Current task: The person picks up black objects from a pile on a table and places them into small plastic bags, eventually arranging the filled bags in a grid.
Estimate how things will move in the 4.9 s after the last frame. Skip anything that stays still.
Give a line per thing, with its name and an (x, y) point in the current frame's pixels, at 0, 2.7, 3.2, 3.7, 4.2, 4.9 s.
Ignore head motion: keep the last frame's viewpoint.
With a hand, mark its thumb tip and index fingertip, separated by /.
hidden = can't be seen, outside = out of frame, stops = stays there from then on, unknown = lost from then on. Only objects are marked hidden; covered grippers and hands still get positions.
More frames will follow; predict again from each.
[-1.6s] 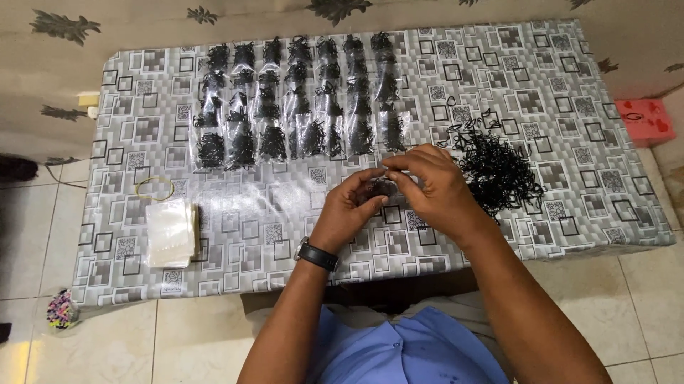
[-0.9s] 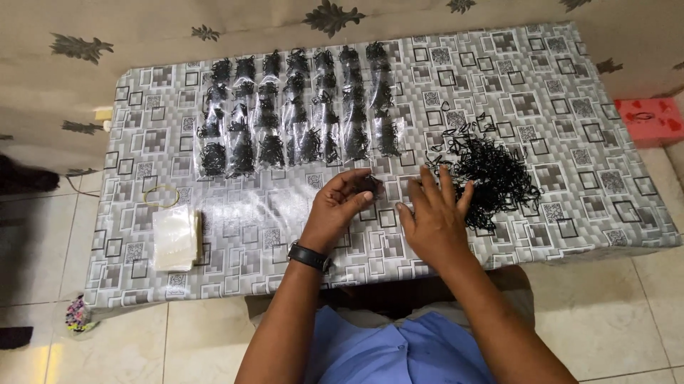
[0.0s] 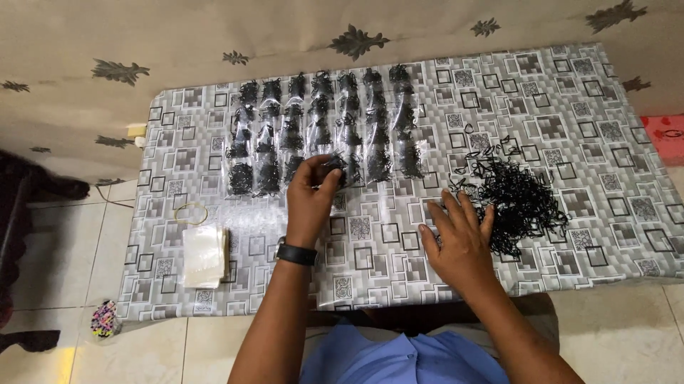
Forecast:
pile of black elastic bands: (516, 201) (529, 203) (513, 207) (500, 208) (502, 214) (507, 213)
right hand: (421, 228)/(429, 207) (441, 179)/(454, 159) (451, 179)/(464, 170) (482, 172)/(491, 158) (463, 178)/(478, 155) (496, 202)/(497, 193)

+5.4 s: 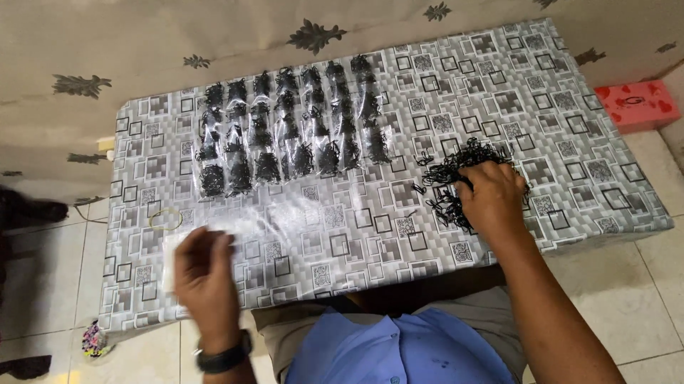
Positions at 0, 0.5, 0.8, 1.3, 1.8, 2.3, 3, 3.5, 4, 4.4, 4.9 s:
empty small clear plastic bag: (208, 243) (348, 201) (344, 195) stops
left hand: (228, 240)/(209, 230) (356, 200)/(351, 193) (352, 195)/(348, 186) (347, 195)/(344, 187) stops
right hand: (458, 188)/(462, 170) (476, 174)/(469, 169) (468, 178)/(470, 172) (471, 194)/(469, 186) (483, 172)/(475, 167) (467, 173)/(475, 164) (488, 166)/(481, 159) (471, 182)/(477, 168) (493, 171)/(485, 167) (490, 172)/(483, 164) (492, 174)/(500, 160)

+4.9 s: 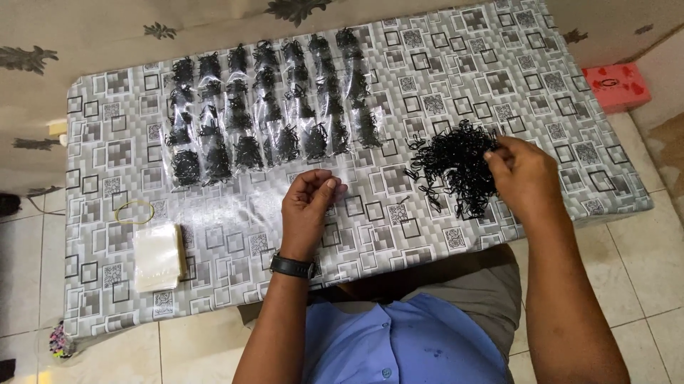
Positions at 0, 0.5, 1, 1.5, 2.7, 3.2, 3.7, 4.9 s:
right hand: (485, 160)/(493, 145) (464, 166)/(472, 151) (462, 155)/(460, 151) (462, 157)/(463, 153) (433, 172)/(436, 170) (471, 157)/(466, 152) (446, 163)/(453, 150) (470, 153)/(480, 140)

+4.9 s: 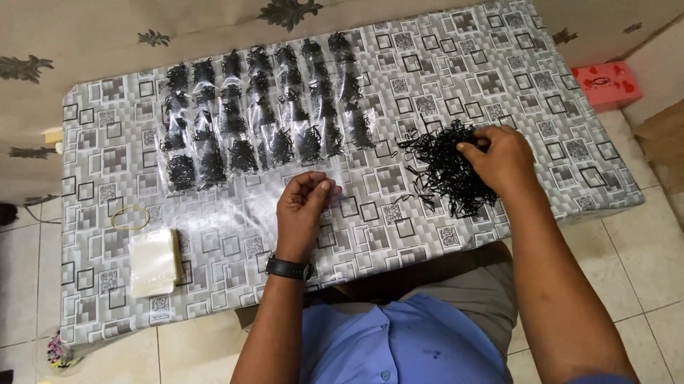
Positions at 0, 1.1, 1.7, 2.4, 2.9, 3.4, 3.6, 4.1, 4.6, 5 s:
pile of black elastic bands: (453, 165) (470, 165) (471, 162) (462, 165) (465, 162) (466, 163) (464, 164) (461, 162) (458, 163) (465, 158)
right hand: (464, 151)/(474, 138) (389, 180)/(391, 159) (408, 195)/(417, 176) (443, 153)/(442, 149) (416, 161)/(419, 149) (403, 195)/(403, 188) (438, 187)/(447, 170) (469, 174)/(466, 166) (480, 167)/(476, 153) (469, 206)/(468, 199)

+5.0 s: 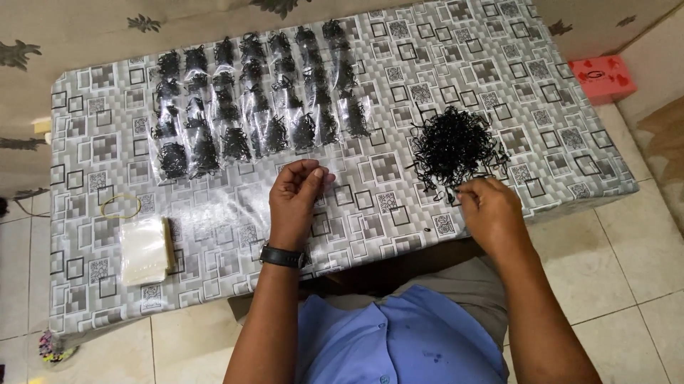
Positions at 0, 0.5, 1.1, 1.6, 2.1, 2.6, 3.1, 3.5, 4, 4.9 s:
right hand: (461, 197)/(460, 189) (462, 153)/(463, 148) (448, 200)/(454, 187) (448, 171)/(458, 177) (430, 178)/(439, 168) (467, 154)/(464, 144) (432, 206)/(463, 157) (451, 163)/(458, 157) (464, 150)/(460, 139) (454, 151)/(455, 143)

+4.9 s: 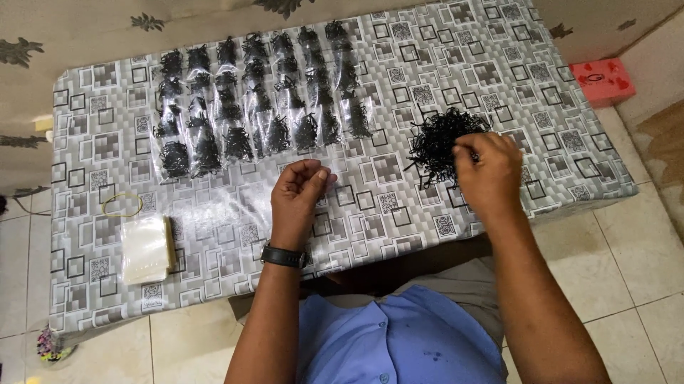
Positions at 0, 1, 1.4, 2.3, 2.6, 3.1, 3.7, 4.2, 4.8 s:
empty small clear plastic bag: (326, 171) (326, 171) (334, 180) (342, 189) (347, 192) (354, 181) (359, 179) (352, 162) (344, 152)
left hand: (322, 173)/(316, 163) (322, 173)/(315, 163) (328, 177)/(325, 170) (338, 176)/(338, 178) (344, 181)/(340, 178) (349, 196)/(337, 159) (364, 202)/(364, 158) (360, 176)/(363, 145) (354, 176)/(351, 141)
right hand: (456, 153)/(456, 145) (459, 156)/(463, 147) (361, 183)/(365, 159) (357, 178)/(359, 176) (352, 191)/(352, 189) (370, 186)/(365, 184) (374, 183)/(357, 173) (399, 171)/(395, 155) (440, 162)/(447, 149)

